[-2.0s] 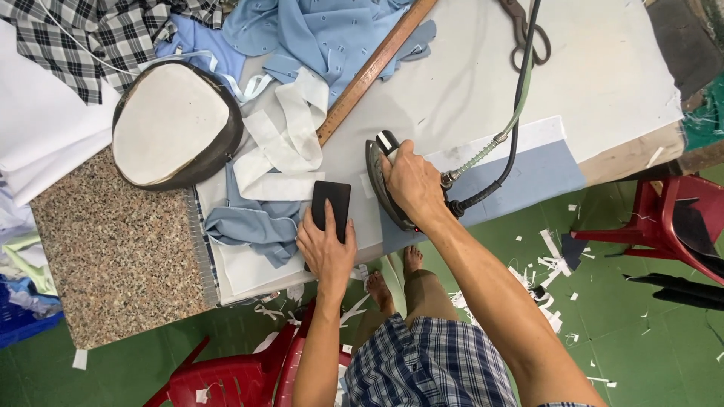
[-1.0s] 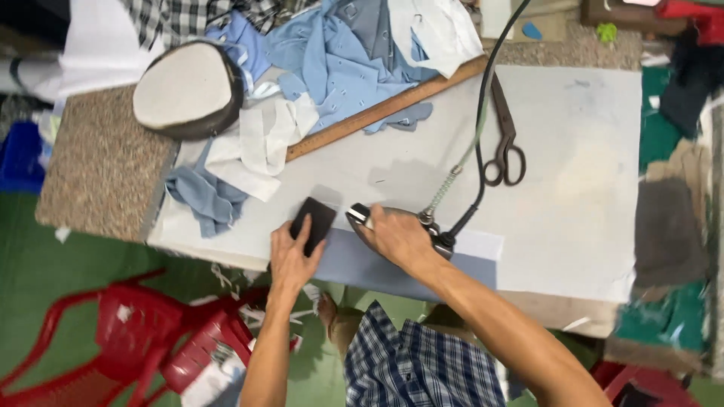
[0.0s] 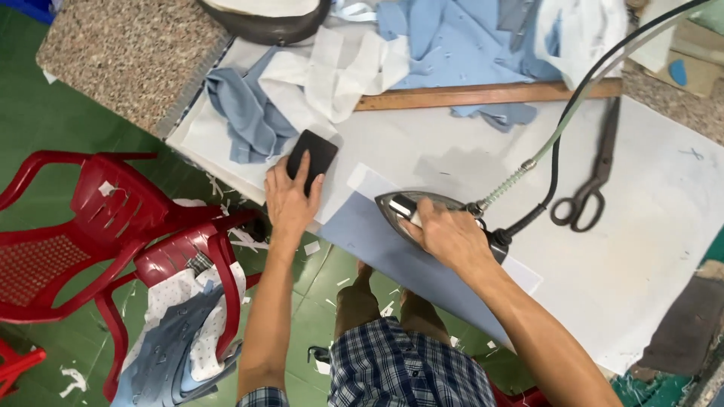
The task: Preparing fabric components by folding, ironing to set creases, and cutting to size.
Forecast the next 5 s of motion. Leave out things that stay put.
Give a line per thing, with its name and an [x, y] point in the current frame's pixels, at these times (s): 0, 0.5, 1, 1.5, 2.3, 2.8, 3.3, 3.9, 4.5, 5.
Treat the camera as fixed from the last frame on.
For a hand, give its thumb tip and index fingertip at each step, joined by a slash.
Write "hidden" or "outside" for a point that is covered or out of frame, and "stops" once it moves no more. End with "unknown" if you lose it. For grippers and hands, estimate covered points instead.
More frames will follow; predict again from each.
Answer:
steam iron: [436, 224] [406, 199] [499, 255] [542, 284] [494, 263] [639, 355] [628, 313] [619, 317] stops
dark wooden pressing block: [308, 164] [308, 163] [388, 208] [396, 213] [364, 184] [525, 223] [580, 198] stops
large tailor's scissors: [597, 175] [597, 175] [597, 175] [597, 175] [597, 175] [597, 175] [597, 175] [597, 175] [685, 153] [579, 378]
left hand: [319, 176]/[308, 154] [327, 179]/[307, 153] [405, 231]/[423, 199] [402, 238]/[434, 207] [368, 212]/[401, 181] [529, 252]/[566, 234] [573, 250]/[595, 221] [512, 289]/[509, 256] [518, 336]/[510, 313] [513, 332]/[506, 325]
right hand: [404, 226]/[427, 218] [372, 201]/[395, 192] [480, 267]/[497, 256] [532, 298]/[547, 289] [479, 266]/[496, 264] [666, 361]/[676, 361] [652, 319]/[668, 301] [652, 239]/[648, 215] [653, 180]/[685, 169] [572, 388]/[573, 369]

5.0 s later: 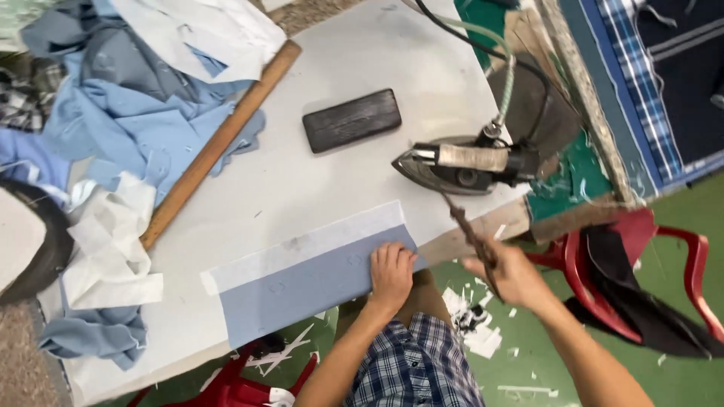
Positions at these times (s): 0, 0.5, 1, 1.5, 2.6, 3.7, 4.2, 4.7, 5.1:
large tailor's scissors: [475, 243] [444, 294] [431, 292] [429, 294] [413, 278] [394, 237] [342, 249] [392, 241] [395, 305]
blue fabric piece with white band: [311, 277] [311, 277] [311, 277] [311, 277] [311, 277] [301, 295] [110, 406] [286, 197] [268, 232]
left hand: [416, 257]/[409, 256] [404, 258]/[400, 257] [400, 256]/[397, 257] [395, 257]/[393, 257] [388, 258]/[386, 256] [265, 322]/[260, 330] [129, 362]/[132, 353] [193, 300]/[209, 279] [238, 345]/[243, 334]
right hand: [465, 264]/[466, 241] [453, 323]/[442, 324] [431, 321]/[428, 323] [429, 322]/[422, 323] [409, 307]/[404, 304] [402, 281]/[410, 253] [349, 289]/[364, 271] [386, 287]/[400, 267] [403, 349]/[410, 329]

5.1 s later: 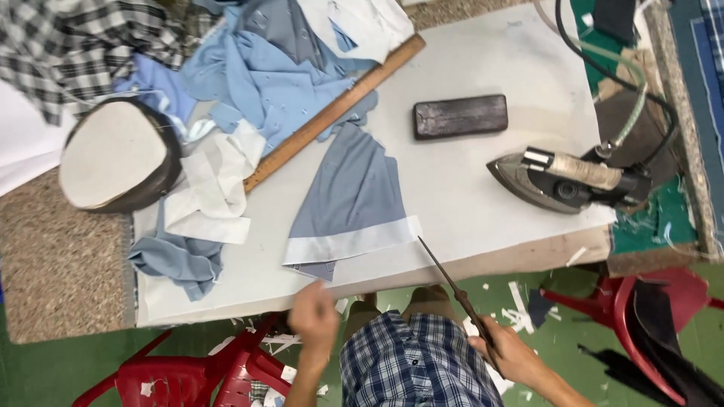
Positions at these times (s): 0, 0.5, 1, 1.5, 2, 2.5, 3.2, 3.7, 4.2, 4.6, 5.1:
large tailor's scissors: [462, 298] [441, 297] [442, 294] [448, 297] [441, 290] [431, 287] [449, 295] [461, 72] [459, 54] stops
left hand: [323, 294]/[328, 285] [405, 244]/[398, 215] [406, 244]/[398, 214] [405, 244]/[398, 215] [406, 244]/[398, 215] [404, 244]/[397, 214] [405, 248]/[398, 216] [402, 240]/[390, 217] [376, 230]/[352, 219] [362, 227]/[332, 220] [363, 231]/[326, 213]
right hand: [469, 339]/[471, 325] [450, 332]/[440, 334] [446, 329]/[445, 334] [456, 329]/[452, 336] [446, 321]/[448, 335] [434, 321]/[430, 330] [435, 330]/[434, 312] [465, 117]/[476, 99] [487, 88]/[477, 56] [414, 243]/[407, 209] [449, 260]/[452, 242]

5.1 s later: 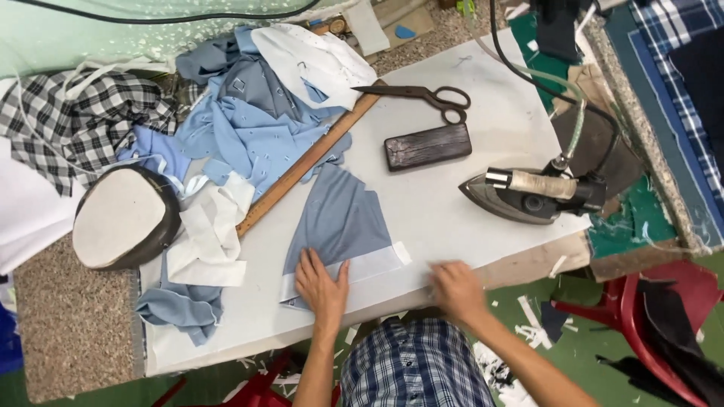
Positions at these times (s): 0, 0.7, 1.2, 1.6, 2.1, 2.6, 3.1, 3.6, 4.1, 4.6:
steam iron: [526, 194] [522, 191] [524, 168] stops
blue fabric piece with white band: [339, 232] [339, 228] [266, 145] [251, 121] stops
blue diamond-patterned fabric piece: [181, 308] [181, 308] [181, 308] [181, 308] [318, 292] [409, 271] [402, 269] [411, 254] [396, 338] [372, 278]
left hand: [345, 262]/[309, 249] [328, 257]/[319, 258] [233, 175]/[234, 177] [219, 293]/[187, 305] [385, 293]/[385, 279] [390, 244]/[391, 224] [429, 286]/[426, 284] [335, 301]/[340, 275] [285, 352]/[289, 343] [346, 296]/[323, 278]
right hand: [431, 281]/[432, 264] [516, 188]/[523, 164] [406, 196]/[401, 185] [377, 233]/[375, 216] [387, 272]/[381, 264] [482, 263]/[480, 254] [471, 276]/[466, 263] [501, 254]/[501, 248] [509, 294]/[490, 297] [436, 282]/[435, 256]

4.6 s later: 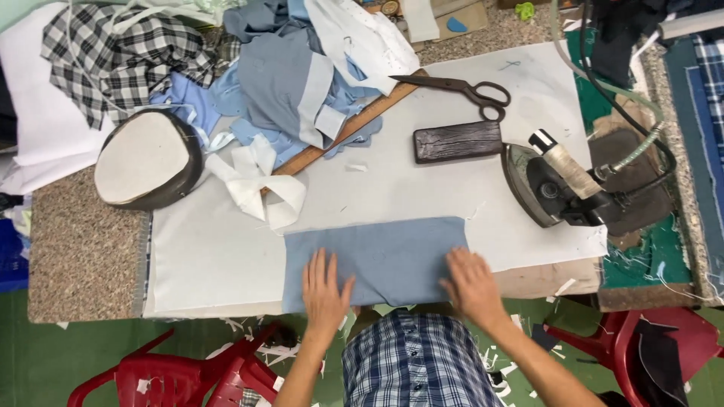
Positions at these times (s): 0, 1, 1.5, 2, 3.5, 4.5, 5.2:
steam iron: [554, 183] [554, 183] [549, 215] [344, 278] [445, 245] [497, 213] [526, 184]
long white interfacing strip: [258, 183] [258, 183] [258, 183] [258, 183] [258, 183] [205, 193] [348, 233]
left hand: [351, 275]/[332, 253] [468, 265]/[445, 232] [406, 274]/[390, 244] [222, 272]/[195, 259] [328, 267]/[307, 242] [139, 213]/[138, 209] [375, 262]/[381, 250]
right hand: [443, 279]/[447, 253] [595, 204]/[589, 181] [534, 208]/[548, 185] [302, 300]/[309, 274] [410, 242]/[430, 241] [475, 201]/[496, 198] [396, 277]/[398, 274]

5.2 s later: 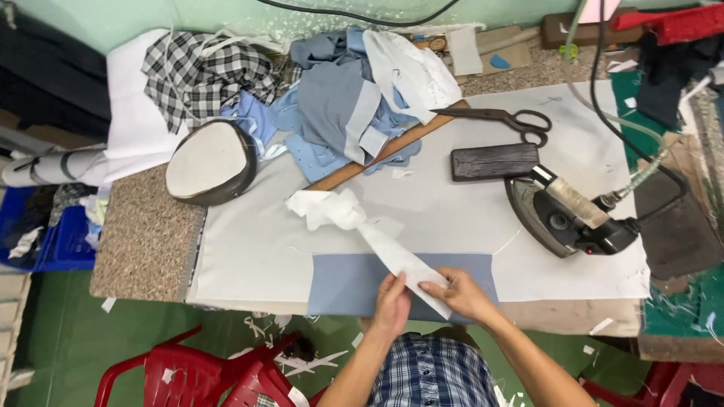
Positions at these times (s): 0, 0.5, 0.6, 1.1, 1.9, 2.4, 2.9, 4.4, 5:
long white interfacing strip: [379, 243] [384, 260] [381, 248] [381, 232] [199, 229] [231, 208] [251, 213] stops
shorter white interfacing strip: hidden [304, 205] [304, 205] [304, 205] [285, 211] [298, 228] [387, 272] [409, 247] [405, 249]
left hand: [403, 272]/[410, 262] [277, 213]/[281, 206] [256, 199]/[261, 193] [331, 245]/[335, 245] [124, 229]/[126, 228] [218, 211]/[204, 199] [384, 269]/[396, 265] [350, 276]/[331, 257] [348, 274]/[331, 254]
right hand: [422, 288]/[424, 286] [493, 306]/[500, 312] [489, 288]/[494, 296] [461, 262]/[458, 266] [322, 226]/[324, 222] [353, 260]/[363, 257] [425, 334]/[429, 336] [487, 257]/[501, 258] [496, 257]/[501, 265]

